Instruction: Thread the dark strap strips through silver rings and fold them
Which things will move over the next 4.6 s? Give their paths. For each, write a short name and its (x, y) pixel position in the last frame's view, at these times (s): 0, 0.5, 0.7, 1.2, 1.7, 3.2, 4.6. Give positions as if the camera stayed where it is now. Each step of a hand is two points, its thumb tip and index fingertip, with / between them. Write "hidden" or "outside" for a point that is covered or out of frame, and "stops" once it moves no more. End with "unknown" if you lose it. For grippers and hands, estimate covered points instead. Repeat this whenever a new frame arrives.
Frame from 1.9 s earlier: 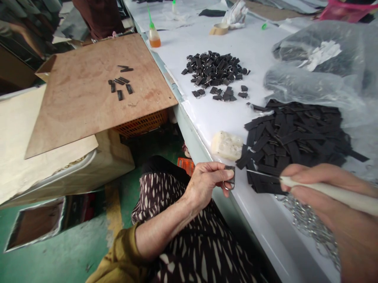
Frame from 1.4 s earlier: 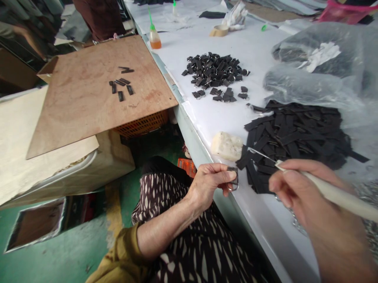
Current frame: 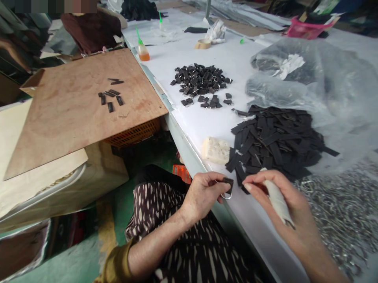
white-handled needle tool: (276, 199) (252, 186) (256, 187) (245, 173) (250, 182) (307, 232) (325, 239)
dark strap strip: hidden hidden hidden (234, 163) (242, 179) (271, 203) (273, 203)
left hand: (233, 185)/(234, 188) (222, 102)/(216, 94) (248, 131)/(249, 129) (233, 196)/(242, 197) (232, 196)/(238, 205) (250, 227)/(259, 208) (262, 206)/(266, 212)
right hand: (250, 185)/(254, 183) (245, 181)/(241, 178) (250, 180)/(245, 178) (243, 172)/(233, 166) (252, 181)/(239, 176) (299, 218)/(293, 211) (295, 209)/(299, 209)

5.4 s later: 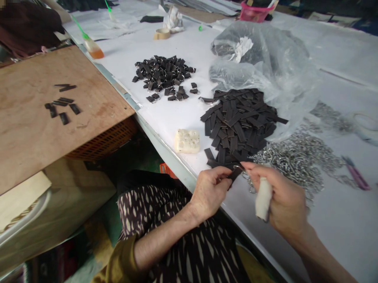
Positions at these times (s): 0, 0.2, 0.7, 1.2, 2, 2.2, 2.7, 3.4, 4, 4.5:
white-handled needle tool: (263, 197) (269, 196) (269, 197) (264, 194) (258, 186) (252, 192) (240, 202) (228, 195) (234, 177) (232, 174)
dark strap strip: (234, 175) (233, 175) (230, 172) (229, 176) (228, 170) (225, 171) (210, 178) (207, 174) (211, 164) (209, 162)
silver ring: (238, 167) (238, 165) (233, 164) (232, 169) (226, 178) (223, 176) (213, 172) (210, 169) hidden hidden
left hand: (231, 181)/(239, 179) (235, 180)/(234, 176) (232, 178)/(228, 164) (233, 178)/(230, 168) (234, 184)/(236, 177) (231, 176)/(234, 184) (214, 162)/(214, 170) (211, 163)/(208, 166) (209, 160)/(217, 167) (211, 163)/(216, 167)
right hand: (252, 178)/(247, 174) (250, 176)/(251, 175) (247, 177)/(249, 175) (241, 176)/(243, 173) (234, 175)/(240, 173) (231, 179)/(234, 178) (226, 189)/(221, 188) (221, 183)/(213, 184) (216, 165)/(219, 163) (214, 165)/(218, 161)

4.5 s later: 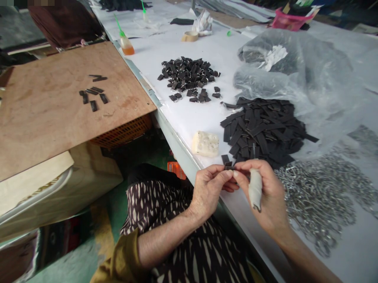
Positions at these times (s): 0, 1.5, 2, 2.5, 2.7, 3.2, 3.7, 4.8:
white-handled needle tool: (255, 186) (253, 184) (252, 184) (251, 183) (250, 182) (251, 184) (253, 187) (270, 176)
dark strap strip: (230, 169) (227, 172) (225, 170) (225, 169) (225, 169) (225, 169) (226, 171) (213, 171)
left hand: (232, 171)/(236, 175) (233, 177)/(236, 179) (231, 173)/(231, 177) (231, 173)/(231, 176) (231, 172)/(231, 176) (231, 172)/(229, 174) (230, 174)/(231, 178) (216, 168)/(216, 174)
right hand: (235, 173)/(240, 170) (231, 175)/(237, 174) (231, 174)/(237, 173) (230, 173)/(236, 173) (230, 172)/(235, 172) (230, 174)/(235, 173) (231, 175)/(235, 175) (233, 162)/(232, 159)

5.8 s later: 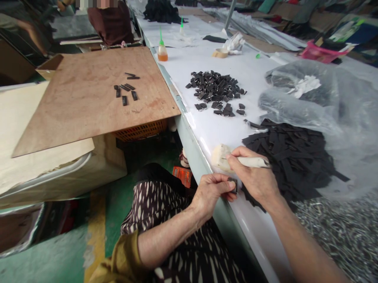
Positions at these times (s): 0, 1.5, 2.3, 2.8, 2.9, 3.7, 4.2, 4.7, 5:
white-handled needle tool: (248, 162) (317, 204) (303, 205) (324, 205) (328, 206) (281, 211) (273, 208) (277, 210) (281, 210)
dark strap strip: (233, 186) (236, 182) (237, 185) (234, 186) (233, 186) (238, 184) (242, 184) (245, 186) (246, 189)
left hand: (237, 183)/(235, 188) (238, 180)/(235, 183) (242, 183)/(239, 187) (238, 184)/(236, 191) (237, 183)/(235, 190) (243, 186)/(242, 188) (244, 186)/(247, 186) (246, 189)/(241, 187) (248, 192)/(243, 189)
right hand: (229, 157)/(233, 165) (278, 182)/(279, 189) (264, 187)/(263, 194) (277, 184)/(279, 193) (279, 184)/(281, 191) (252, 189)/(252, 187) (248, 191)/(251, 185) (249, 190)/(252, 186) (250, 188)/(254, 187)

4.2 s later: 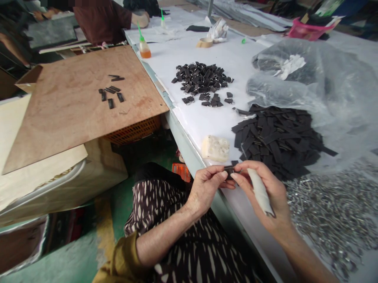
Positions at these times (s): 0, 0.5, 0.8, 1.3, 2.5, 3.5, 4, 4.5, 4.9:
white-handled needle tool: (259, 189) (262, 191) (265, 191) (274, 187) (267, 185) (260, 197) (266, 198) (275, 191) (267, 195)
dark strap strip: (229, 171) (232, 172) (233, 175) (234, 180) (231, 182) (228, 175) (232, 176) (234, 182) (232, 181)
left hand: (230, 172)/(235, 172) (232, 175)/(229, 174) (235, 177)/(231, 176) (234, 178)/(230, 179) (232, 177)/(228, 179) (227, 171)/(224, 176) (231, 175)/(227, 178) (236, 177)/(230, 180) (232, 177)/(232, 178)
right hand: (235, 176)/(238, 170) (235, 175)/(238, 171) (237, 174)/(240, 172) (238, 176)/(243, 173) (234, 178)/(239, 175) (234, 178)/(237, 175) (236, 177)/(240, 176) (236, 177)/(243, 177) (235, 178)/(239, 178)

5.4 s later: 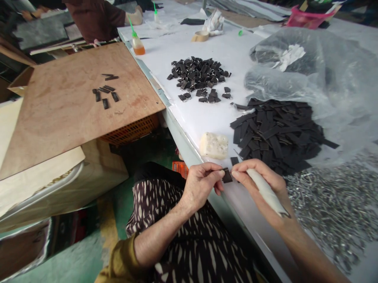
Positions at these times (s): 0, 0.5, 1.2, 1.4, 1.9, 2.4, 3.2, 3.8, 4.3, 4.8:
white-handled needle tool: (264, 189) (258, 191) (262, 191) (260, 189) (259, 191) (264, 192) (261, 189) (266, 189) (262, 189) (254, 191)
silver ring: hidden hidden hidden hidden hidden hidden (228, 184) (225, 181) (223, 177) hidden
left hand: (226, 172)/(226, 175) (228, 174)/(228, 177) (228, 176)/(229, 179) (228, 175)/(229, 178) (228, 176)/(232, 181) (229, 176)/(231, 180) (230, 177)/(229, 178) (229, 175)/(228, 177) (225, 173)/(224, 174) (223, 172)/(224, 172)

